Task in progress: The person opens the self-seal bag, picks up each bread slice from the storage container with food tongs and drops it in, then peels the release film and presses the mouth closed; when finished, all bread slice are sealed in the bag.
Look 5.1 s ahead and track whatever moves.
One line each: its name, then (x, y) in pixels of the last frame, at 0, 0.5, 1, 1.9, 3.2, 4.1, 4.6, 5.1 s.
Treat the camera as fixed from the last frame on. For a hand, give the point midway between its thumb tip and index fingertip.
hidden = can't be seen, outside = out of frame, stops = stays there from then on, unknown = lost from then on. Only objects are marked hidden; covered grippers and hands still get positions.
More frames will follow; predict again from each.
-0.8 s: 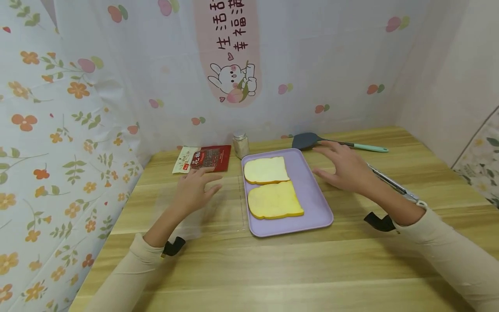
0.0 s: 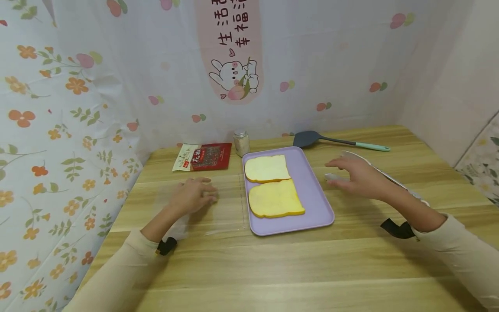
clear self-seal plastic bag: (209, 205) (209, 205) (209, 205) (205, 206) (207, 197) (204, 196) (203, 198) (200, 199)
left hand: (219, 195) (217, 195) (212, 198) (205, 201) (201, 193) (199, 187) (198, 188) (195, 189)
right hand: (330, 175) (281, 188) (245, 200) (240, 206) (239, 210) (230, 207) (228, 209) (219, 206)

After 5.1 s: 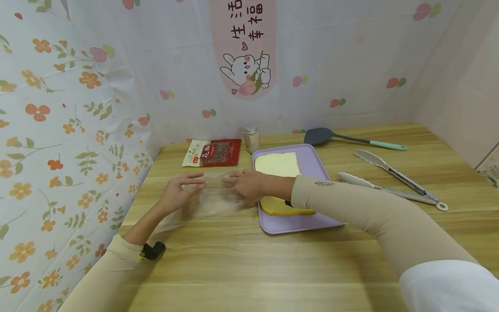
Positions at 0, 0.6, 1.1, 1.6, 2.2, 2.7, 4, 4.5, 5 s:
right hand: (229, 203) (229, 205) (234, 210) (234, 209) (233, 207) (236, 206) (314, 183) (354, 180) (374, 177)

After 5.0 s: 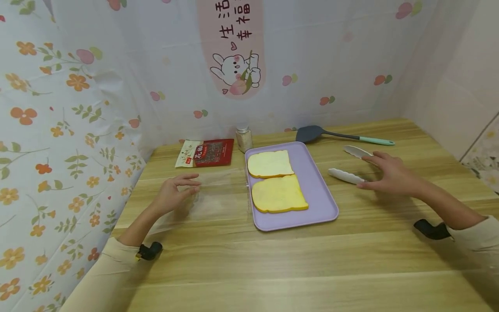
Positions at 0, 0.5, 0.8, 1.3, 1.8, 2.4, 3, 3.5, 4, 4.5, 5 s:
metal food tongs with white tips: (375, 174) (375, 174) (374, 174) (372, 175) (361, 176) (345, 187) (341, 189) (340, 190) (340, 190) (329, 190) (326, 190)
right hand: (364, 172) (367, 174) (365, 172) (364, 173) (351, 178) (334, 190) (329, 193) (328, 194) (329, 195) (318, 195) (316, 195)

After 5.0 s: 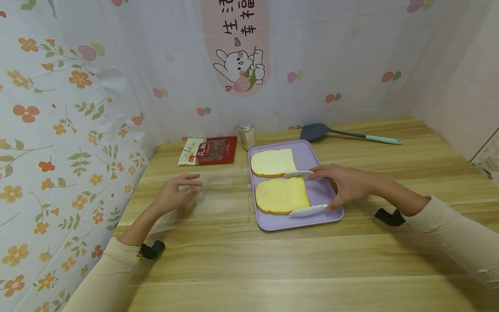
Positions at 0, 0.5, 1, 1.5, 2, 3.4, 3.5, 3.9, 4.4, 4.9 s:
metal food tongs with white tips: (331, 191) (330, 192) (329, 190) (330, 189) (328, 185) (290, 184) (288, 184) (281, 185) (274, 186) (270, 187)
yellow bread slice: (281, 195) (281, 195) (282, 196) (281, 195) (279, 191) (244, 190) (243, 190) (236, 192) (231, 193) (228, 193)
right hand: (320, 195) (318, 197) (318, 196) (320, 195) (320, 191) (281, 189) (279, 189) (271, 190) (266, 191) (263, 192)

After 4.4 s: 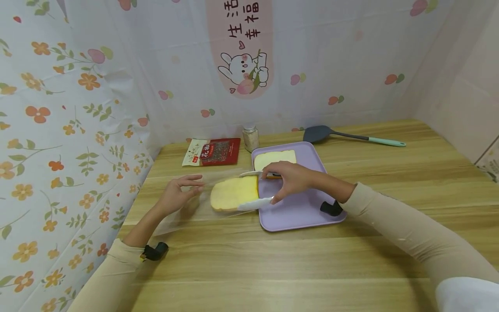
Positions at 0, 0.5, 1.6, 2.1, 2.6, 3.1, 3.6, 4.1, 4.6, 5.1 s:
metal food tongs with white tips: (277, 187) (273, 188) (255, 191) (256, 192) (257, 191) (263, 191) (274, 189) (291, 186) (310, 180) (324, 168)
yellow bread slice: (235, 193) (232, 194) (215, 197) (216, 199) stops
right hand: (269, 192) (266, 193) (248, 195) (249, 195) (252, 195) (256, 195) (267, 194) (285, 191) (305, 184) (319, 172)

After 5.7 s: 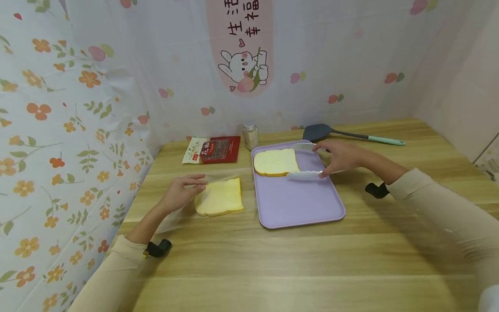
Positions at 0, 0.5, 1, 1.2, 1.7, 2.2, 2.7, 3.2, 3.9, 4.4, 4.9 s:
metal food tongs with white tips: (324, 162) (322, 159) (318, 157) (317, 157) (317, 157) (317, 157) (321, 161) (325, 165) (313, 177) (299, 181) (289, 183)
pale cream bread slice: (276, 162) (276, 162) (276, 162) (275, 162) (276, 162) (275, 162) (278, 165) (278, 169) (263, 186) (251, 191) (242, 193)
right hand: (319, 165) (316, 161) (312, 160) (310, 159) (309, 160) (310, 161) (315, 163) (319, 168) (307, 183) (293, 186) (283, 188)

